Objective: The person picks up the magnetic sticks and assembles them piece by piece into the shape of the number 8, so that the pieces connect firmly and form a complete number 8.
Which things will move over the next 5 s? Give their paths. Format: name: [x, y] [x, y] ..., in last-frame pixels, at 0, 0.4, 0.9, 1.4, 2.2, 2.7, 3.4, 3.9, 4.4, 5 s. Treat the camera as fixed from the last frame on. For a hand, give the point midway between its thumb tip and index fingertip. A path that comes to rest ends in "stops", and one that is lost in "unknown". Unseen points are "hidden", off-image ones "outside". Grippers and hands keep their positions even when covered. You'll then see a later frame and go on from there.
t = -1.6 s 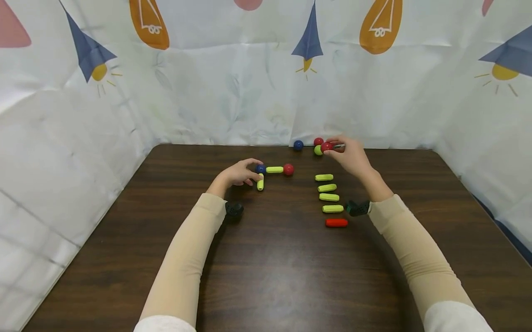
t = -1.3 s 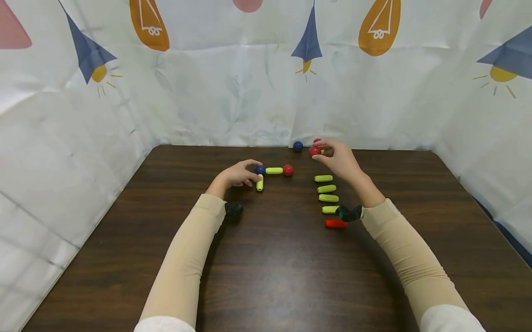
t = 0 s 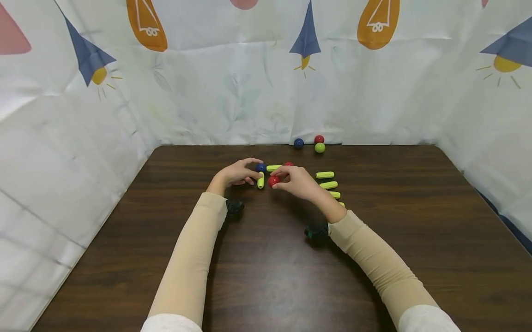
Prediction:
red magnetic ball: [274, 182] [269, 187] [260, 192] stops
left hand: [254, 168] [254, 169] [253, 169] [254, 169] [253, 169] [252, 167] [248, 168] [249, 177] [251, 182] [253, 190]
right hand: [264, 182] [257, 189] [249, 194] [247, 197] [248, 193] [256, 188] [292, 173] [308, 171] [316, 171] [319, 174]

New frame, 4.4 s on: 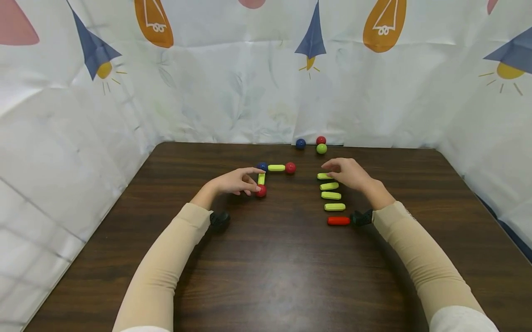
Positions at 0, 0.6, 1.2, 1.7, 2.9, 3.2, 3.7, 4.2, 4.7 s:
yellow-green magnetic stick: [325, 176] [326, 176] [322, 173] [311, 174] [283, 187] [282, 188] [279, 186] [274, 184] [271, 185]
right hand: [318, 172] [321, 174] [318, 174] [306, 176] [277, 188] [275, 188] [272, 186] [267, 184] [264, 185]

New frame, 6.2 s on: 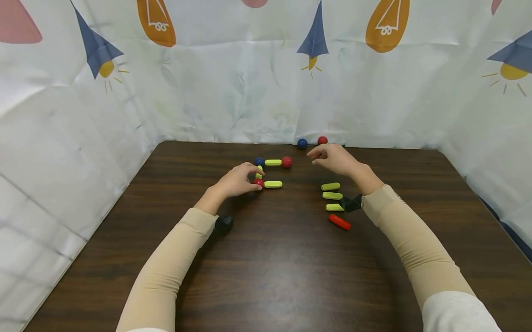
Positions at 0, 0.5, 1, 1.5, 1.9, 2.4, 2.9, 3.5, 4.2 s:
right hand: [304, 159] [316, 150] [318, 148] [316, 147] [314, 147] [314, 148] [315, 148] [316, 147] [309, 156]

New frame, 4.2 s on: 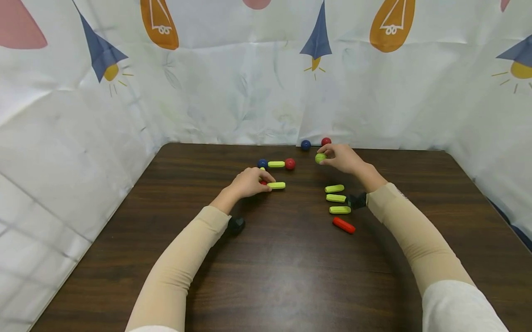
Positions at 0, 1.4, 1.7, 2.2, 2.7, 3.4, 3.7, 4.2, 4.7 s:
green magnetic ball: [320, 159] [302, 177] [299, 178] [295, 181] [293, 183] stops
right hand: [313, 158] [294, 176] [291, 179] [287, 182] [284, 184] [284, 184] [284, 185] [290, 180] [314, 182]

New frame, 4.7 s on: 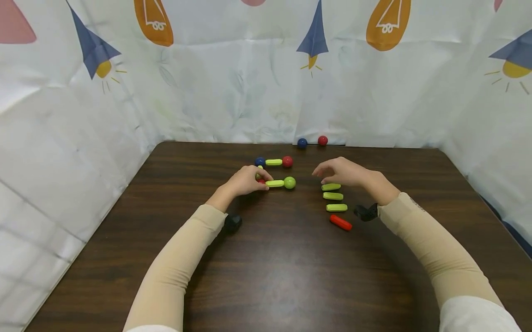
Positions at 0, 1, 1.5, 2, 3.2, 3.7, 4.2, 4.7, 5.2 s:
yellow-green magnetic stick: [331, 187] [329, 185] [326, 176] [315, 169] [298, 169] [292, 171] stops
right hand: [311, 180] [319, 187] [318, 176] [305, 167] [290, 165] [285, 167] [284, 169] stops

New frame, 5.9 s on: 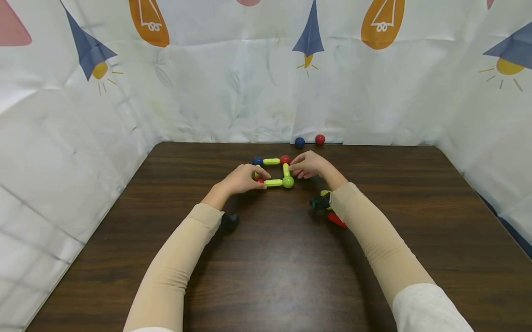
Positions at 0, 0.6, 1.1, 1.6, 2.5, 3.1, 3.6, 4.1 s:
left hand: [260, 183] [256, 178] [253, 174] [249, 171] [247, 176] [249, 179] stops
right hand: [282, 167] [291, 164] [302, 172] [312, 185] [322, 193] [325, 190] [323, 185] [309, 189]

